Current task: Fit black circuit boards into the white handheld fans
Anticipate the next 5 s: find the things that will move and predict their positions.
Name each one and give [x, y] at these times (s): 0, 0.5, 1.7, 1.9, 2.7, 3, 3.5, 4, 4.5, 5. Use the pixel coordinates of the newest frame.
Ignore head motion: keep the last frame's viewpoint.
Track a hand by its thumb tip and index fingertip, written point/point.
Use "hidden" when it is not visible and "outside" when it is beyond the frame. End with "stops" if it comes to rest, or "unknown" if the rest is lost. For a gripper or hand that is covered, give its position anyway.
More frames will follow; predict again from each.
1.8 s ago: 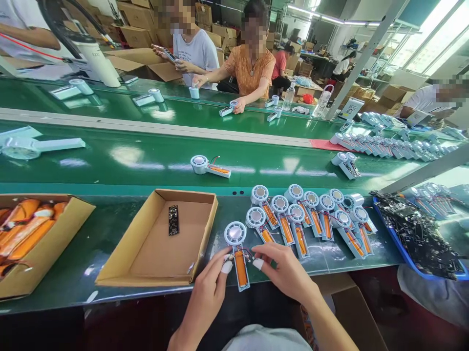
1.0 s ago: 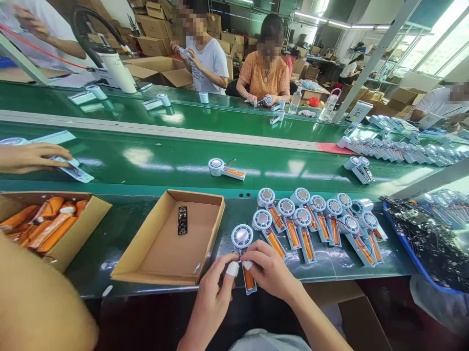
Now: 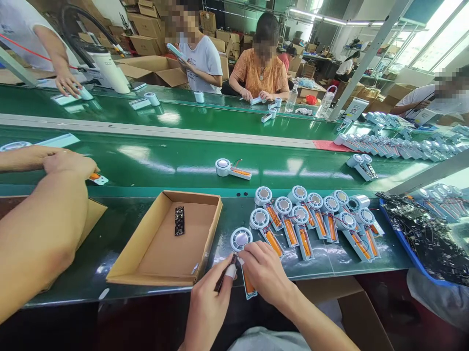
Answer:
black circuit board: [225, 274] [226, 271] hidden hidden [226, 273] [224, 272] [232, 267] [238, 264] [244, 260] [250, 257]
right hand: [243, 256]/[238, 263] [245, 256]/[236, 256] [247, 261]/[239, 256] [244, 258]/[234, 258] [243, 260]/[234, 262] [242, 260]/[233, 261] [243, 256]/[236, 260] [240, 254]/[235, 259] [239, 257]/[238, 254] unknown

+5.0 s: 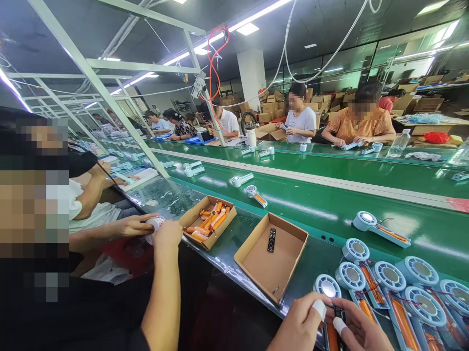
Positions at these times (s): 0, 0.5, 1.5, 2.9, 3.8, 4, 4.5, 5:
white handheld fan: [330, 309] [329, 308] [346, 294] [357, 302] [356, 301] [348, 293] [339, 291] [332, 279]
black circuit board: [340, 317] [352, 322] [378, 332] [367, 330] [360, 319] [344, 312] [334, 302] [309, 285]
left hand: [319, 301]/[330, 301] [237, 236]/[245, 236] [335, 308]/[326, 289] [341, 307]/[339, 301] [331, 292]/[337, 294] [331, 298]/[327, 289] [320, 304]/[316, 312] [276, 248]/[274, 252]

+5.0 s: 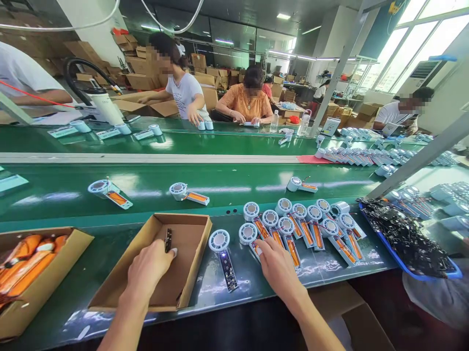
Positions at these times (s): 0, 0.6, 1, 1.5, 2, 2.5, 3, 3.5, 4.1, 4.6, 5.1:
white handheld fan: [254, 242] [248, 254] [244, 260] [245, 261] [247, 263] [247, 261] [246, 260] [245, 265] stops
black circuit board: [169, 240] [248, 270] [223, 278] [227, 279] [231, 279] [233, 272] [229, 270] [228, 279] [233, 273] [232, 274] [229, 274]
left hand: [172, 248]/[170, 254] [254, 280]/[251, 269] [222, 291]/[216, 268] [226, 313]/[227, 296] [239, 273]/[246, 269] [242, 271]/[245, 263] [241, 265]/[243, 270] [235, 279]/[239, 287] [230, 284]/[239, 275] [229, 280]/[243, 276] [224, 285]/[234, 274]
right hand: [264, 252]/[253, 245] [250, 258]/[243, 256] [252, 268]/[245, 275] [253, 271]/[244, 274] [249, 269]/[240, 270] [254, 265]/[245, 267] [248, 269]/[239, 270] [244, 269]/[240, 275] [244, 272]/[241, 278] [245, 270]/[235, 272] [262, 257]/[258, 246]

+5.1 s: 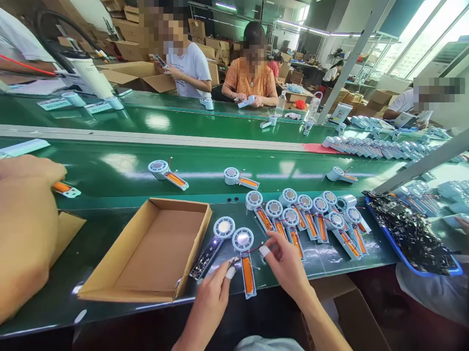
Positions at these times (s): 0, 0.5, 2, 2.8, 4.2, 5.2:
black circuit board: [230, 264] [222, 271] [220, 272] [225, 274] [225, 272] [245, 280]
left hand: [225, 274]/[235, 263] [227, 270]/[233, 264] [228, 268]/[235, 258] [227, 273]/[232, 261] [230, 272]/[238, 262] [231, 254]/[250, 263]
right hand: [265, 249]/[261, 237] [238, 262]/[227, 268] [248, 255]/[238, 252] [243, 259]/[237, 259] [242, 260]/[232, 260] [237, 289]/[236, 282]

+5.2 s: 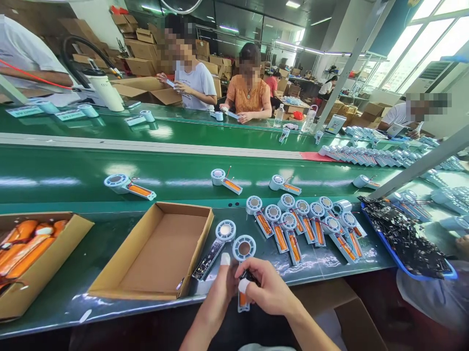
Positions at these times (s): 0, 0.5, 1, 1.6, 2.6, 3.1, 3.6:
white handheld fan: [244, 267] [242, 260] [244, 260] [246, 258] [246, 256] [245, 255] [243, 251]
black circuit board: [245, 280] [262, 263] [254, 281] [259, 281] [253, 276] [255, 263] [249, 273]
left hand: [233, 255]/[250, 265] [242, 258]/[242, 253] [244, 259]/[246, 254] [247, 266]/[246, 252] unknown
right hand: [239, 288]/[238, 281] [257, 266]/[255, 251] [249, 289]/[257, 300] [253, 264]/[258, 290] [261, 284]/[253, 267] [262, 272]/[254, 253] [256, 290]/[243, 254]

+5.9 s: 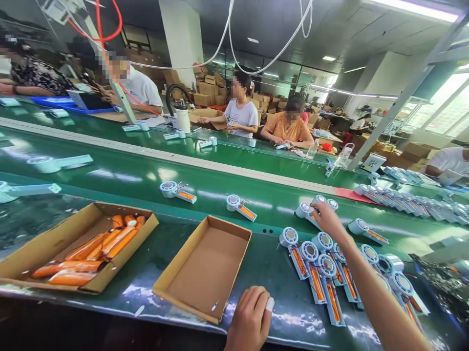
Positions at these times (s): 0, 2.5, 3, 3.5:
white handheld fan: [322, 207] [357, 219] stops
white handheld fan: [334, 210] [369, 223] stops
right hand: [295, 213]/[298, 207] outside outside unknown

